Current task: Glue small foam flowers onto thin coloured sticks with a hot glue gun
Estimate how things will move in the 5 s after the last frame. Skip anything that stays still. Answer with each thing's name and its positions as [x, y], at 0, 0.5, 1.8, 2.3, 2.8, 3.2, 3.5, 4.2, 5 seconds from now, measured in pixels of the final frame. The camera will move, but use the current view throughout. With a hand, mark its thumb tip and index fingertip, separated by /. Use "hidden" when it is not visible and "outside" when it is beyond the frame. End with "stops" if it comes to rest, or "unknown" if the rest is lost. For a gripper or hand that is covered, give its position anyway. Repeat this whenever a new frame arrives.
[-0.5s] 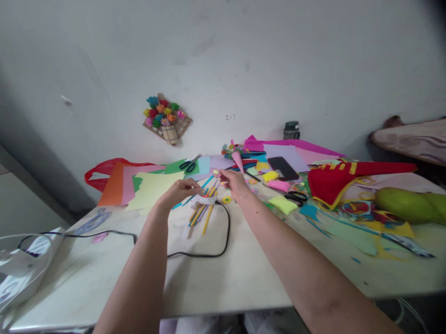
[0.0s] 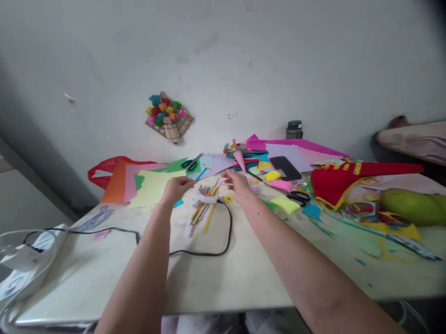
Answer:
blue stick with pale pink flower: [194, 182] [188, 187] [176, 201] stops
left hand: [195, 184]/[194, 186] [187, 190]/[185, 191] [191, 169]/[199, 177] [187, 174]/[203, 176] [199, 175]/[210, 179] [208, 183]/[208, 184] [207, 183]/[208, 185] [209, 185]/[208, 189] [207, 183]/[214, 178]
right hand: [226, 171]/[225, 174] [220, 180]/[219, 181] [202, 189]/[202, 190] [218, 174]/[216, 179] [225, 171]/[224, 177] [217, 176]/[219, 180] [214, 179]/[214, 181] [211, 186]/[214, 189] [207, 186]/[210, 186]

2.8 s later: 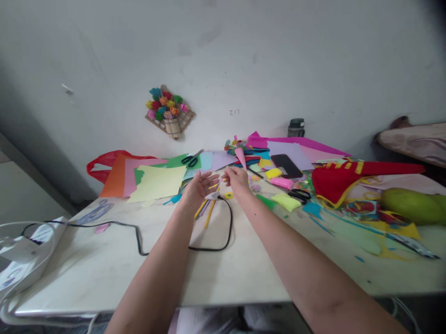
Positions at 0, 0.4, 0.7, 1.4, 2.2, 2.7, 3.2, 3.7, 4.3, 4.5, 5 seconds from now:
left hand: [201, 171]/[212, 174] [209, 178]/[210, 180] [208, 179]/[209, 180] [211, 180]/[209, 184] [209, 179]/[215, 173] [212, 182]/[219, 172] [210, 177]/[216, 179] [212, 176]/[219, 170] [215, 176]/[216, 185] [211, 173]/[212, 187] [202, 180]/[196, 187]
right hand: [226, 167]/[225, 173] [219, 172]/[220, 176] [215, 175]/[216, 177] [212, 181]/[215, 185] [209, 182]/[211, 182] [210, 183]/[214, 183] [214, 179]/[215, 181] [219, 175]/[216, 177] [223, 167]/[227, 173] [228, 182]/[229, 184] [231, 189]/[229, 188]

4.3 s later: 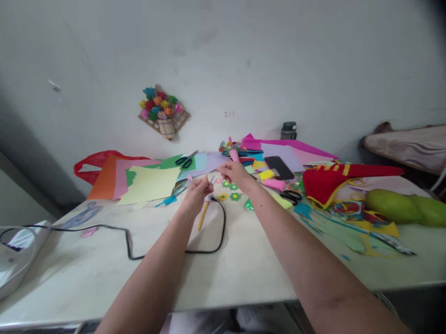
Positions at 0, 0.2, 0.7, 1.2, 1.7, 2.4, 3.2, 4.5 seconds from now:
yellow stick: [203, 216] [203, 216] [203, 216] [203, 216] [203, 216] [203, 216] [190, 211] [227, 181]
white hot glue gun: [208, 198] [208, 198] [208, 198] [208, 198] [208, 198] [205, 197] [200, 192] hidden
left hand: [208, 178]/[209, 186] [204, 175]/[205, 189] [195, 182]/[189, 189] [198, 197]/[193, 202] [204, 194]/[198, 199] [199, 215]/[199, 215] [184, 206]/[190, 201] [216, 191]/[215, 185]
right hand: [216, 168]/[221, 174] [221, 184]/[223, 186] [225, 190]/[223, 190] [221, 185]/[221, 189] [238, 182]/[235, 182] [209, 200]/[212, 193] [210, 196]/[209, 189] [231, 172]/[228, 175]

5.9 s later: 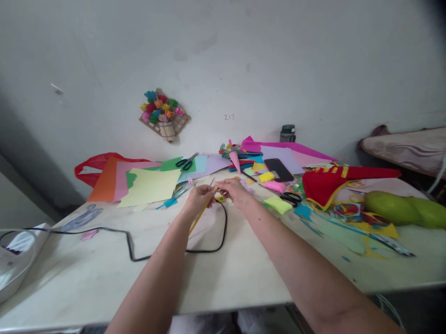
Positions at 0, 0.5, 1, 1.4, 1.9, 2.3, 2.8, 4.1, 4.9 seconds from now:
yellow stick: [203, 210] [210, 195] [211, 193] [198, 205] [180, 199] [172, 196] [185, 184] [189, 185] [190, 186]
white hot glue gun: hidden hidden hidden hidden [197, 191] [197, 183] [213, 173] [213, 179] [213, 179]
left hand: [220, 189]/[216, 196] [218, 190]/[215, 195] [218, 192]/[216, 194] [210, 186]/[208, 189] [181, 175]/[181, 175] [168, 175]/[168, 176] [189, 183]/[189, 182] [192, 187]/[192, 187] [193, 186]/[192, 187]
right hand: [215, 184]/[218, 187] [215, 184]/[218, 187] [215, 185]/[217, 189] [214, 182]/[215, 187] [202, 204]/[199, 194] [207, 193]/[204, 187] [211, 184]/[214, 184] [210, 187]/[217, 193] [209, 187]/[218, 194]

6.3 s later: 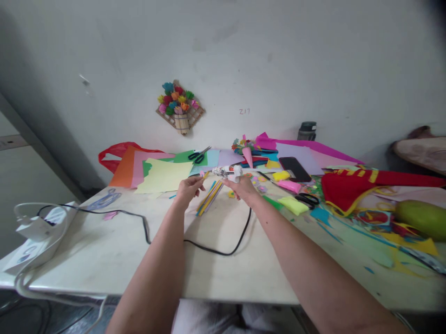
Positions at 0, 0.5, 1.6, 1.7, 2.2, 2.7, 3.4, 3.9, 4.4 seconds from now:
yellow stick: [203, 177] [194, 174] [206, 178] [212, 179] [220, 185] [220, 185] [220, 183] [222, 182] [225, 183]
white hot glue gun: [227, 172] [229, 174] [214, 192] [214, 192] hidden hidden hidden hidden hidden
green foam flower: [246, 195] [246, 195] [246, 195] [246, 195] [246, 195] [245, 193] [238, 181] stops
left hand: [206, 179]/[205, 180] [198, 175]/[198, 175] [212, 174]/[212, 177] [217, 177]/[216, 180] [224, 183]/[223, 187] [226, 183]/[224, 187] [225, 179]/[224, 186] [228, 179]/[224, 186] [230, 183]/[226, 187]
right hand: [222, 181]/[229, 187] [222, 181]/[228, 185] [227, 184]/[228, 184] [240, 185]/[240, 186] [251, 195]/[248, 196] [249, 192]/[248, 195] [241, 179]/[241, 180] stops

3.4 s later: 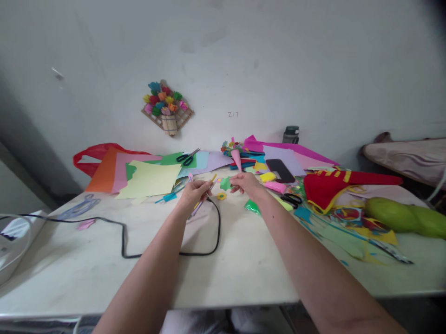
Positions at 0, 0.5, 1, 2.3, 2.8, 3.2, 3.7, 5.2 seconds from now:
right hand: [230, 181]/[229, 182] [229, 180]/[229, 181] [228, 180]/[228, 180] [226, 177]/[227, 177] [228, 175]/[226, 175] [230, 168]/[226, 178] [225, 184]/[224, 181] [227, 181]/[223, 180]

